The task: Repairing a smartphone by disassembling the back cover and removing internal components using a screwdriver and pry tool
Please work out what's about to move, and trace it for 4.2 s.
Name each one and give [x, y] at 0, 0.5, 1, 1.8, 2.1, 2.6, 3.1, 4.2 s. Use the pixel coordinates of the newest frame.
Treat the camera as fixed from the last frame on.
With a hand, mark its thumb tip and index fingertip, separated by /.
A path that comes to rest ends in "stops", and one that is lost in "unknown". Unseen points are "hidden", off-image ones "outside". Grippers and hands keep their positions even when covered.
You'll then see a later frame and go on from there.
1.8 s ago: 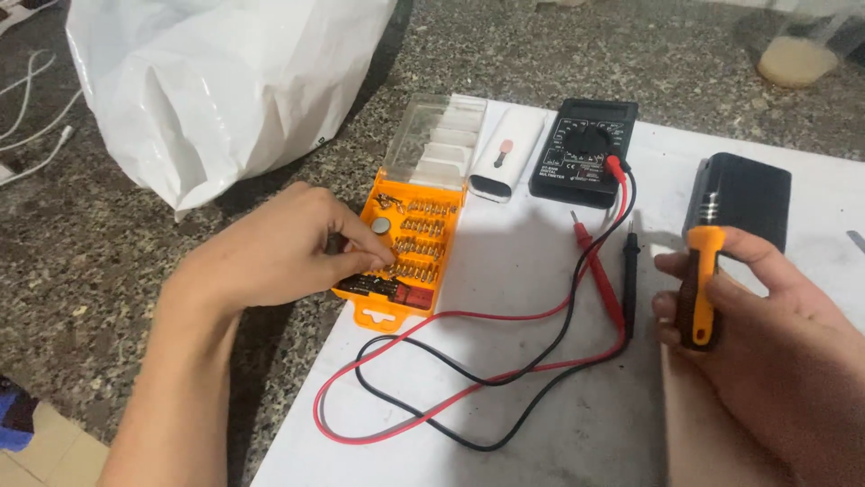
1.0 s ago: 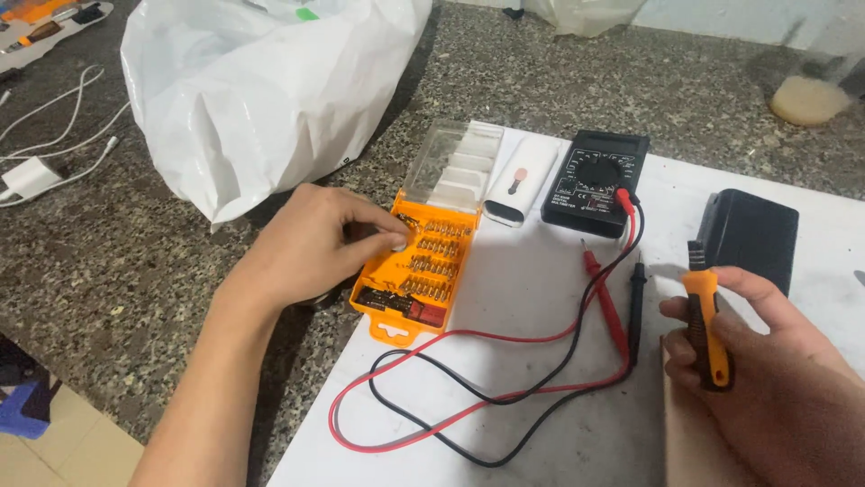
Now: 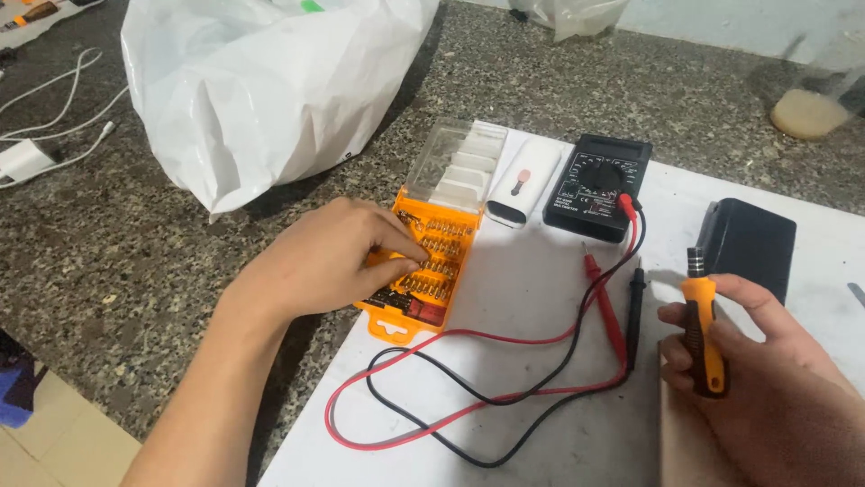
left hand: [407, 265]/[425, 264] [405, 269]/[424, 267] [421, 277]/[439, 271] [439, 273]/[420, 280] [439, 273]/[426, 279] [443, 252]/[422, 261] [443, 276]/[430, 276] [450, 286]/[434, 272]

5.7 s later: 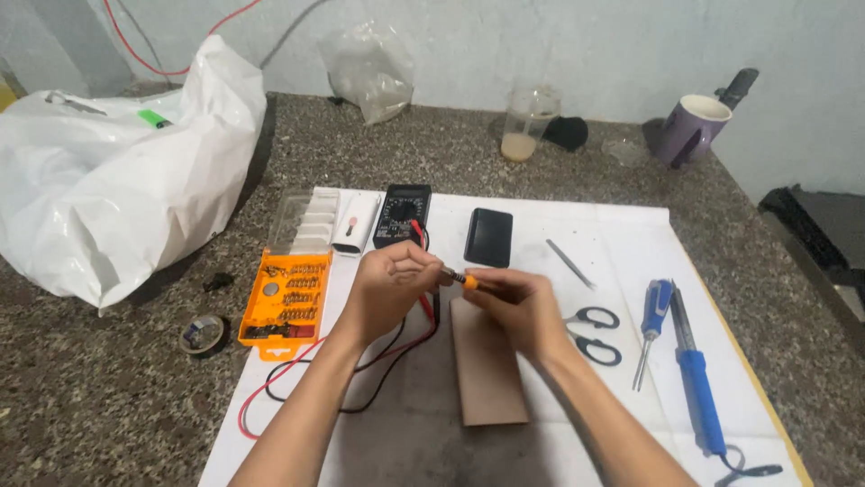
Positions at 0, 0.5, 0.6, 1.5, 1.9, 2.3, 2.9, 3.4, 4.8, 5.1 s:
orange and black screwdriver: [484, 285] [577, 261] [602, 253] [603, 248] [607, 251] [618, 245] [703, 277] [691, 265] [654, 259] [654, 257]
rose-gold phone-shaped device: [488, 361] [488, 361] [492, 361] [492, 329] [465, 332] [442, 335] [530, 320] [557, 335] [558, 341] [559, 342]
small metal screwdriver bit: [437, 269] [565, 197] [587, 203] [548, 268] [553, 268] [564, 262] [613, 278] hidden hidden hidden
left hand: [439, 271]/[443, 268] [520, 360]/[520, 288] [507, 387]/[498, 283] [501, 347]/[553, 304] [518, 347]/[535, 337] [483, 403]/[494, 368] [542, 347]/[536, 335] [589, 353]/[584, 324] [596, 360]/[576, 307] [596, 362]/[574, 308]
right hand: [460, 296]/[466, 274] [577, 238]/[573, 229] [618, 228]/[597, 218] [592, 225]/[571, 247] [593, 227]/[577, 248] [602, 223]/[587, 241] [633, 245]/[656, 263] [694, 219]/[657, 287] [671, 209]/[653, 287] [661, 211]/[654, 288]

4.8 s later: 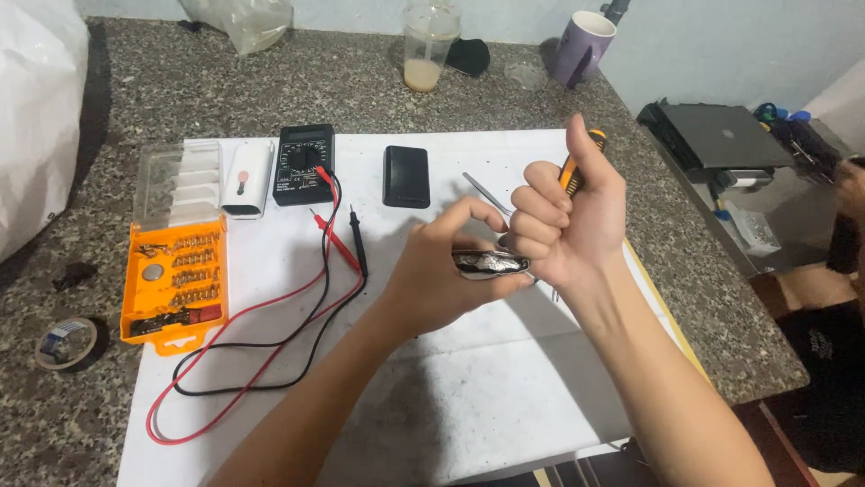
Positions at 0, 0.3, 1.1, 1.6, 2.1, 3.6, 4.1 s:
orange and black screwdriver: [570, 176] [570, 173] [583, 164] [605, 172] [620, 193] [580, 157] [599, 176]
rose-gold phone-shaped device: [487, 271] [488, 272] [486, 264] [483, 266] [485, 263] [509, 279] [524, 279]
left hand: [526, 283]/[502, 235] [526, 285]/[501, 235] [526, 275]/[500, 231] [514, 286]/[502, 272] [512, 271]/[494, 262] [523, 307]/[515, 260] [541, 301]/[516, 252]
right hand: [583, 122]/[571, 203] [574, 125]/[572, 204] [574, 136]/[581, 205] [571, 161]/[585, 215] [586, 160]/[591, 220] [530, 148]/[563, 193] [548, 148]/[571, 212]

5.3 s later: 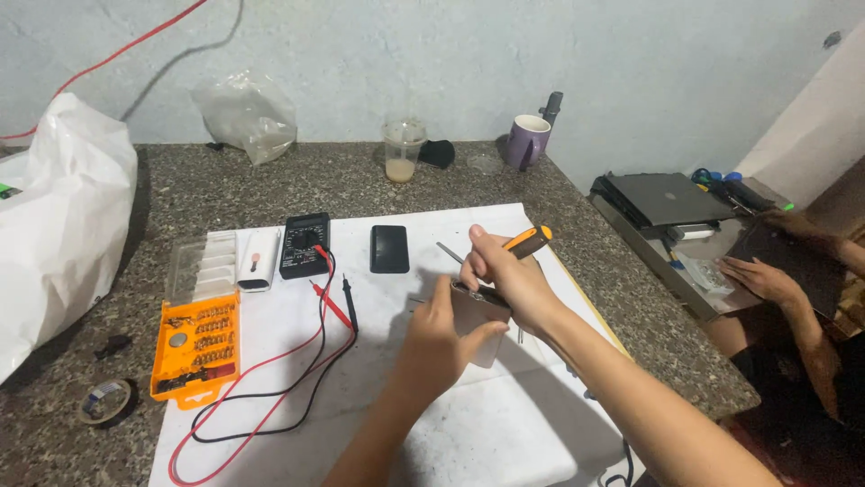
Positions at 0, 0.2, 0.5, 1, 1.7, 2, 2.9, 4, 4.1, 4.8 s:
orange and black screwdriver: [514, 250] [509, 245] [513, 242] [521, 257] [592, 259] [562, 252] [526, 264] [518, 254] [526, 256] [529, 266]
rose-gold phone-shaped device: [480, 322] [479, 317] [484, 308] [481, 293] [474, 306] [463, 333] [462, 325] [464, 317] [463, 313] [478, 302]
left hand: [504, 331]/[460, 290] [491, 318]/[457, 286] [487, 308]/[462, 281] [479, 301]/[461, 300] [472, 319]/[451, 310] [460, 347]/[439, 334] [476, 325]/[461, 319] [478, 317]/[456, 314] [477, 307]/[455, 311] [475, 318]/[470, 296]
right hand: [472, 228]/[487, 273] [465, 226]/[480, 270] [469, 224]/[479, 271] [484, 240]/[458, 256] [558, 223]/[525, 209] [561, 221]/[522, 235] [545, 227]/[525, 270] [556, 208]/[514, 269] [571, 218]/[520, 270] [589, 237]/[517, 270]

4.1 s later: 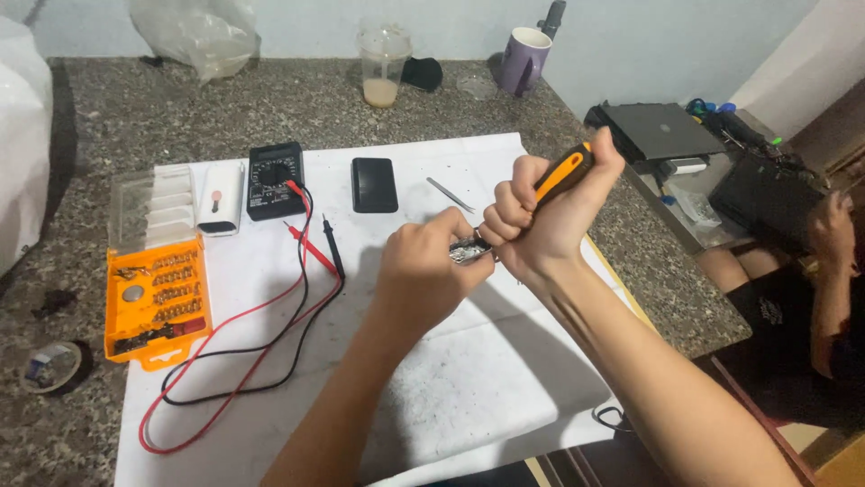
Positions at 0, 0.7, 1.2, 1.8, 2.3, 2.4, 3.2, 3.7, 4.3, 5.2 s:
orange and black screwdriver: [549, 184] [552, 196] [545, 177] [532, 179] [526, 195] [526, 199] [569, 217] [593, 212] stops
rose-gold phone-shaped device: [468, 253] [483, 240] [473, 279] [501, 255] [469, 243] [462, 222] [481, 250] stops
left hand: [484, 246]/[459, 251] [479, 258]/[473, 234] [499, 303]/[476, 225] [533, 280]/[474, 233] [481, 245]/[455, 245] [472, 238]/[449, 246] [500, 255]/[462, 230] [501, 275]/[463, 236] stops
right hand: [610, 135]/[540, 202] [631, 158]/[536, 201] [618, 133]/[530, 186] [589, 109]/[517, 180] [585, 131]/[511, 199] [584, 138]/[509, 204] [646, 161]/[555, 220] [671, 165]/[582, 217] [644, 164]/[572, 211] [654, 168]/[574, 216]

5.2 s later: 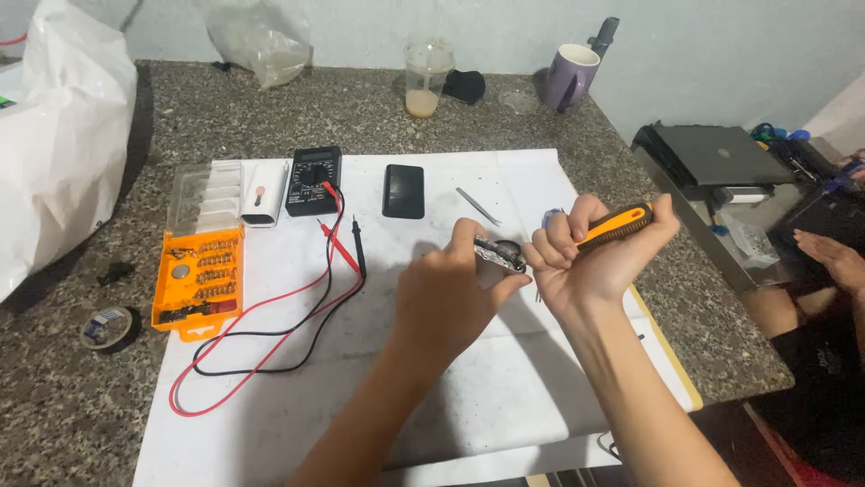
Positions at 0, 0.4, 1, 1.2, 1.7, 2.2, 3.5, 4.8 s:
orange and black screwdriver: [601, 230] [618, 226] [591, 210] [582, 210] [561, 198] [573, 204] [564, 202] [530, 224]
rose-gold phone-shaped device: [495, 262] [517, 269] [490, 269] [487, 268] [456, 258] [473, 251] [507, 289] [482, 235]
left hand: [516, 285]/[473, 246] [512, 286]/[500, 256] [517, 281]/[510, 265] [515, 293]/[511, 268] [488, 273]/[481, 251] [504, 254]/[496, 235] [537, 313]/[504, 242] [492, 248]/[467, 244]
right hand: [672, 195]/[587, 237] [696, 198]/[603, 233] [652, 163]/[578, 225] [634, 156]/[572, 226] [624, 158]/[546, 214] [651, 180]/[560, 213] [643, 156]/[549, 208] [608, 176]/[509, 231]

